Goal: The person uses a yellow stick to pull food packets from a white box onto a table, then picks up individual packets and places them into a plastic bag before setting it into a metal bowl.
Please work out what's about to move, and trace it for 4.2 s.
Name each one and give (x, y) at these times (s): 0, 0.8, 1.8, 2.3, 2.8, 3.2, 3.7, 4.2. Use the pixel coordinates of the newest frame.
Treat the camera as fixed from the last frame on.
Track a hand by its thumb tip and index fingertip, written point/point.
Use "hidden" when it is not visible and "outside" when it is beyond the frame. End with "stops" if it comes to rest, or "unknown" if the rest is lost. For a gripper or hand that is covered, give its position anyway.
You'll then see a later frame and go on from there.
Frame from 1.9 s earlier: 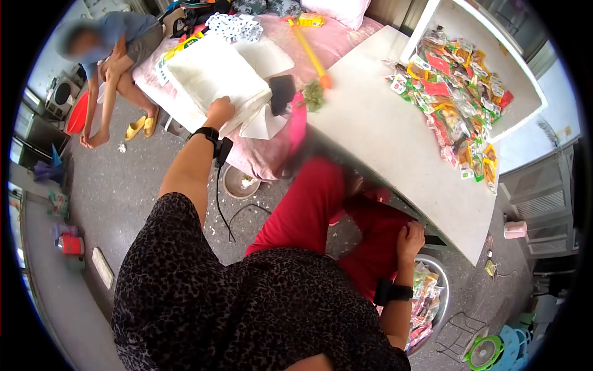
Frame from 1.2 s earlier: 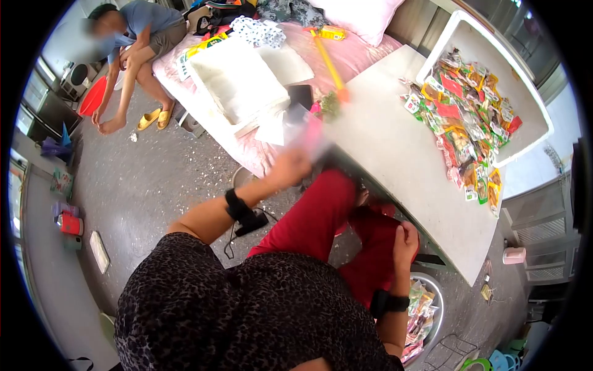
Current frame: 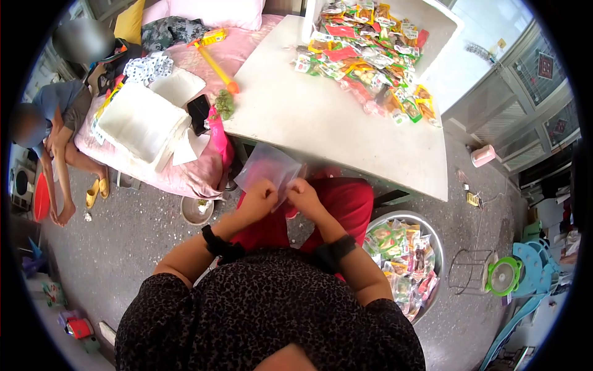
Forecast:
clear plastic bag: (270, 172) (225, 99) (226, 78) (282, 195) (279, 164) (269, 165) (267, 164) (261, 165)
yellow stick with orange ends: (215, 66) (210, 62) (201, 55) (265, 108) (350, 98) (370, 114) (376, 156) (359, 104)
pile of colorful food packets: (371, 54) (371, 54) (371, 54) (371, 54) (371, 54) (368, 52) (361, 59) (360, 60)
left hand: (274, 193)/(276, 193) (228, 76)/(229, 75) (208, 59)/(205, 57) (277, 188)/(269, 170) (285, 196)/(285, 182) (274, 176)/(272, 173) (273, 175)/(270, 172) (265, 176)/(264, 173)
right hand: (287, 193)/(285, 190) (356, 167)/(356, 164) (354, 174)/(355, 172) (281, 146)/(284, 143) (343, 139)/(349, 130) (369, 151)/(376, 140) (374, 217)/(382, 198) (359, 137)/(365, 128)

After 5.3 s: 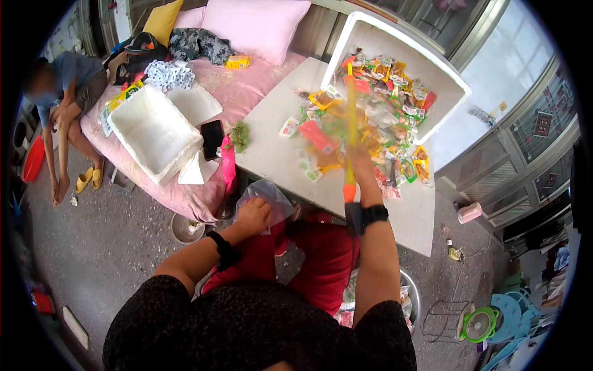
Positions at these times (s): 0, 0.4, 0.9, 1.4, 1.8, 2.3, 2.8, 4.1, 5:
yellow stick with orange ends: (352, 128) (349, 124) (362, 143) (355, 123) (362, 183) (381, 143) (384, 140) (381, 146) (386, 168)
right hand: (349, 146)/(350, 140) (347, 146)/(348, 141) (359, 179)/(363, 169) (354, 146)/(358, 141) (363, 226)/(371, 214) (377, 178)/(379, 171) (377, 178)/(383, 170) (375, 184)/(382, 169) (377, 233)/(388, 220)

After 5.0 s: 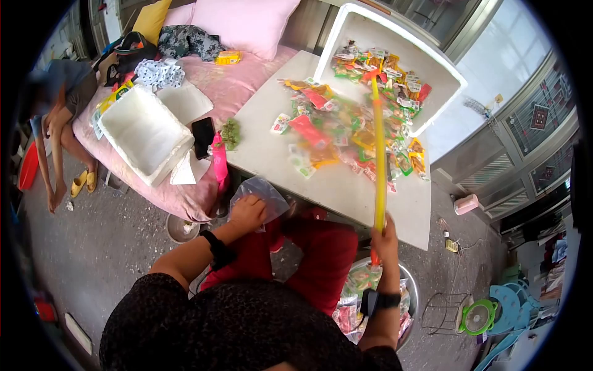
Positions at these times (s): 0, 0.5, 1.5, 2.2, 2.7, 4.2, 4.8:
yellow stick with orange ends: (381, 162) (364, 90) (372, 104) (380, 134) (362, 108) (358, 123) (379, 168)
right hand: (373, 229)/(384, 215) (361, 114)/(367, 108) (368, 129)/(373, 123) (382, 179)/(388, 167) (360, 134)/(364, 127) (359, 151)/(362, 141) (390, 232)/(397, 213)

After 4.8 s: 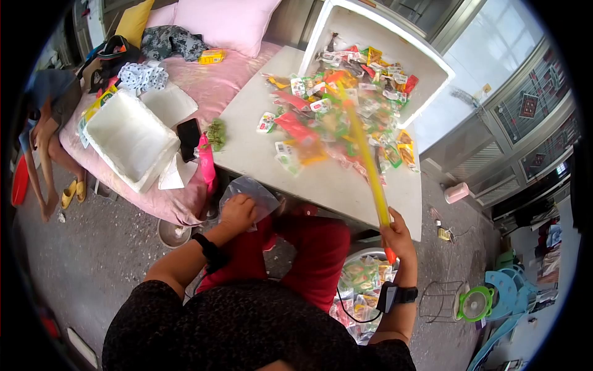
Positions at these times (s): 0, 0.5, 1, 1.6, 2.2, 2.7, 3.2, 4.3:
yellow stick with orange ends: (369, 162) (378, 120) (377, 176) (403, 149) (392, 167) (401, 154) (387, 147) (392, 150)
right hand: (382, 226)/(389, 207) (377, 154)/(383, 143) (375, 237)/(386, 220) (395, 192)/(404, 182) (385, 208)/(395, 196) (393, 198)/(404, 186) (378, 179)/(385, 172) (390, 182)/(395, 172)

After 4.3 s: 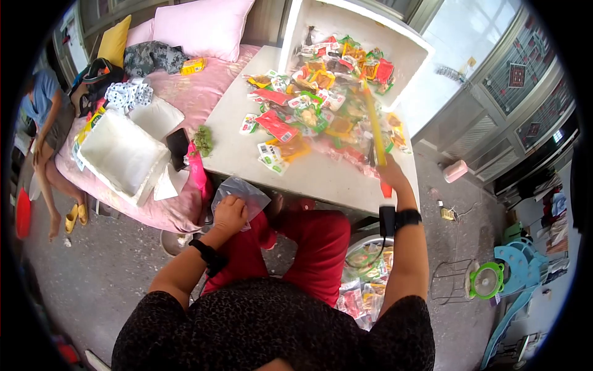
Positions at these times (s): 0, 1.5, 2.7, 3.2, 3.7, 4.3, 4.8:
yellow stick with orange ends: (377, 133) (353, 95) (352, 109) (357, 148) (361, 168) (342, 118) (345, 157)
right hand: (379, 165)/(384, 155) (346, 119)/(353, 111) (346, 134)/(353, 127) (362, 200)/(369, 184) (362, 222)/(372, 206) (344, 147)/(348, 136) (351, 213)/(360, 196)

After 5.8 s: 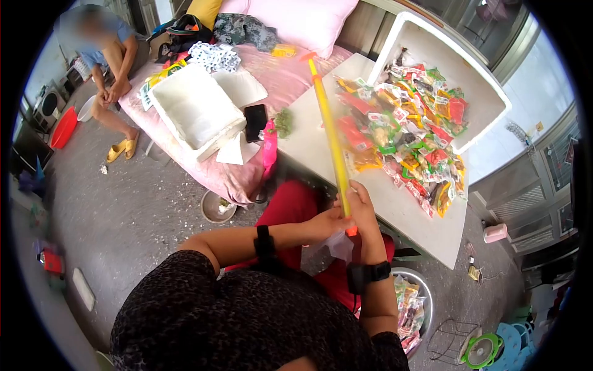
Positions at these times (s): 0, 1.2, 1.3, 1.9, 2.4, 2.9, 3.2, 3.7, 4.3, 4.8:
clear plastic bag: (334, 245) (330, 142) (327, 142) (318, 167) (323, 149) (322, 152) (320, 151) (317, 152) (320, 150) (323, 149)
yellow stick with orange ends: (333, 139) (319, 89) stops
orange food packet with white label: (365, 160) (365, 160) (365, 160) (365, 160) (367, 159) (360, 160) (354, 163) (373, 180) (357, 178) (335, 151)
left hand: (352, 220)/(356, 220) (319, 113)/(322, 117) (320, 119)/(321, 120) (330, 187)/(332, 182) (333, 164)/(334, 159) (335, 174)/(335, 172) (335, 175)/(334, 173) (334, 174)/(334, 169) (339, 174)/(342, 168) (343, 175)/(349, 166)
right hand: (348, 190)/(348, 181) (372, 207)/(371, 202) (368, 203)/(368, 198) (341, 179)/(338, 177) (379, 160)/(385, 156) (364, 157)/(363, 161) (362, 160)/(364, 158) (392, 200)/(395, 194) (371, 188)/(374, 181) (344, 169)/(345, 161)

